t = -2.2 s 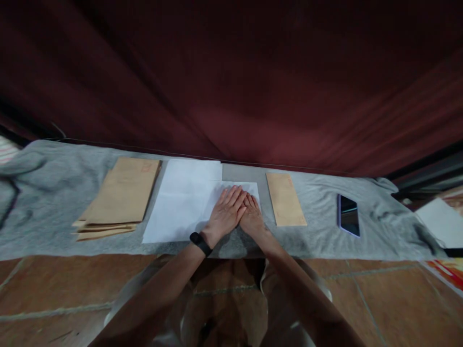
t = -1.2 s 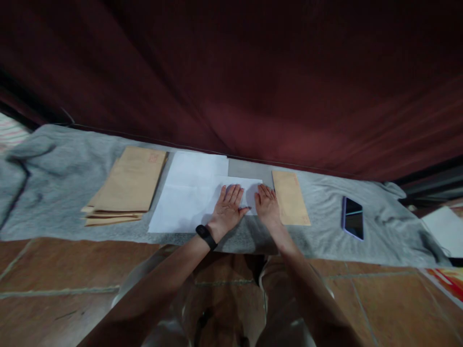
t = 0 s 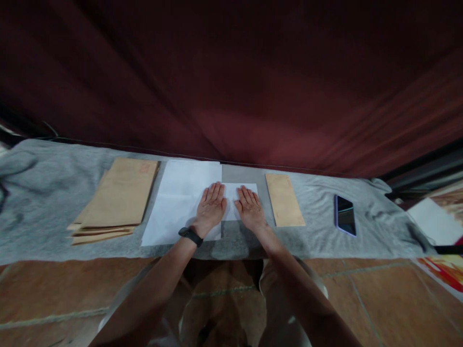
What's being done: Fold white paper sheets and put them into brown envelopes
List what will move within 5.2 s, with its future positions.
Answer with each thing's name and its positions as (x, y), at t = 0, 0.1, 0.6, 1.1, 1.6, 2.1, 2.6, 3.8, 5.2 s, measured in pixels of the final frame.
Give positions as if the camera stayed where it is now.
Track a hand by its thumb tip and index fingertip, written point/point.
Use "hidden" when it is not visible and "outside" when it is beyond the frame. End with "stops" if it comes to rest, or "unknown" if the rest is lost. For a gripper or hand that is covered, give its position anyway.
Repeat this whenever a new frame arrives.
folded white paper sheet: (230, 200) (230, 201) (234, 200) (232, 200) (231, 201) (231, 199) (249, 175) (238, 200) (240, 196)
left hand: (224, 200)/(223, 187) (220, 199)/(218, 185) (234, 202)/(234, 187) (227, 201)/(225, 187) (218, 198)/(211, 185) (219, 197)/(212, 185) (209, 182)/(206, 169) (226, 206)/(224, 208) (224, 191)/(221, 191)
right hand: (237, 203)/(239, 190) (240, 202)/(242, 190) (245, 200)/(247, 189) (243, 202)/(246, 190) (255, 201)/(258, 193) (252, 201)/(252, 204) (259, 202)/(252, 199) (252, 207)/(252, 212) (253, 198)/(261, 192)

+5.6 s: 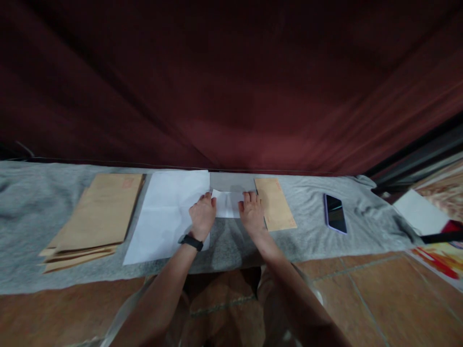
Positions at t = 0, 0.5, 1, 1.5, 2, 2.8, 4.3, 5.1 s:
left hand: (213, 199)/(210, 199) (213, 199)/(210, 199) (226, 202)/(225, 192) (228, 207)/(223, 194) (221, 209)/(214, 195) (223, 209)/(225, 194) (224, 211)/(222, 198) (231, 209)/(227, 196)
right hand: (241, 202)/(243, 196) (226, 209)/(228, 197) (229, 211)/(229, 197) (233, 209)/(233, 197) (243, 209)/(247, 197) (227, 208)/(225, 198) (232, 210)/(232, 198) (237, 211)/(239, 198)

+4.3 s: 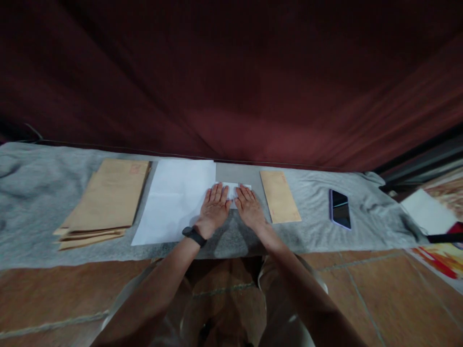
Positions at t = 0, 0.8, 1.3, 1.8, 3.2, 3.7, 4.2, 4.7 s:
left hand: (229, 202)/(227, 188) (236, 200)/(232, 187) (227, 199)/(221, 186) (226, 200)/(219, 186) (231, 201)/(234, 193) (225, 197)/(222, 181) (226, 197)/(228, 180) (245, 207)/(237, 191)
right hand: (237, 200)/(237, 189) (242, 202)/(244, 189) (247, 202)/(251, 190) (250, 197)/(251, 193) (252, 191)/(255, 182) (253, 201)/(252, 200) (235, 204)/(235, 192) (239, 208)/(236, 193)

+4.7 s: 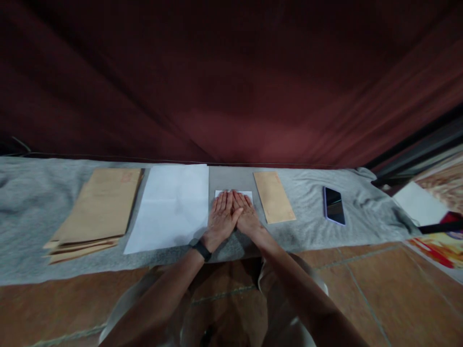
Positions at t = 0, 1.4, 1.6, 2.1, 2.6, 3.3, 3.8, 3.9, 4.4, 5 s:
left hand: (239, 209)/(231, 194) (234, 213)/(235, 197) (233, 214)/(234, 199) (240, 221)/(227, 201) (237, 220)/(224, 202) (238, 208)/(230, 193) (232, 207)/(224, 193) stops
right hand: (234, 211)/(230, 196) (236, 210)/(235, 198) (236, 210)/(236, 198) (242, 211)/(244, 197) (240, 209)/(241, 196) (237, 210)/(234, 197) (239, 209)/(243, 196) (240, 209)/(243, 195) stops

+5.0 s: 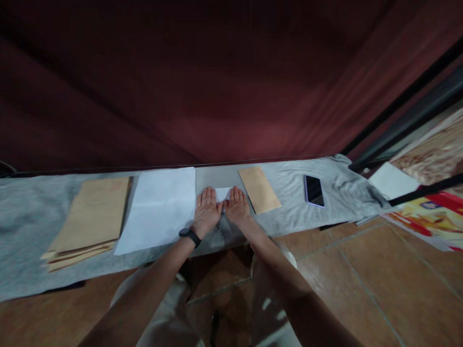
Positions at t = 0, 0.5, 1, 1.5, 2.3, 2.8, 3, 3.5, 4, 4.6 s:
left hand: (220, 204)/(213, 191) (215, 205)/(214, 193) (211, 207)/(207, 194) (219, 207)/(217, 194) (217, 208)/(213, 193) (217, 208)/(213, 194) (216, 207)/(212, 194) (211, 211)/(208, 197) (222, 212)/(223, 197) (221, 213)/(218, 198)
right hand: (226, 202)/(232, 191) (217, 199)/(220, 190) (225, 201)/(229, 190) (224, 202)/(224, 191) (228, 202)/(230, 190) (222, 206)/(222, 194) (225, 205)/(227, 192) (229, 204)/(231, 191) (229, 204)/(232, 191) (235, 202)/(236, 192)

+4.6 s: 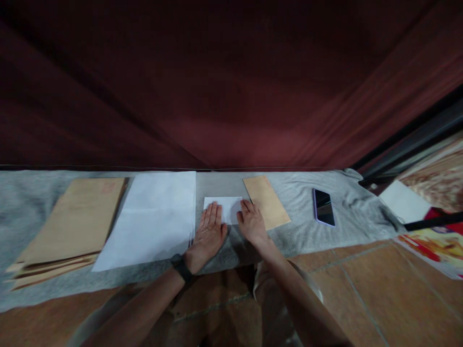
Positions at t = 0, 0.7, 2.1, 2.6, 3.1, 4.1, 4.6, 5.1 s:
left hand: (223, 225)/(220, 207) (223, 225)/(220, 207) (227, 225)/(220, 208) (227, 225)/(221, 207) (227, 221)/(221, 205) (218, 217)/(217, 202) (215, 215)/(211, 201) (209, 209)/(206, 193)
right hand: (239, 214)/(241, 203) (241, 210)/(241, 209) (241, 207)/(240, 206) (240, 207)/(240, 206) (241, 208)/(240, 206) (221, 213)/(223, 201) (226, 214)/(233, 199) (226, 213)/(233, 199)

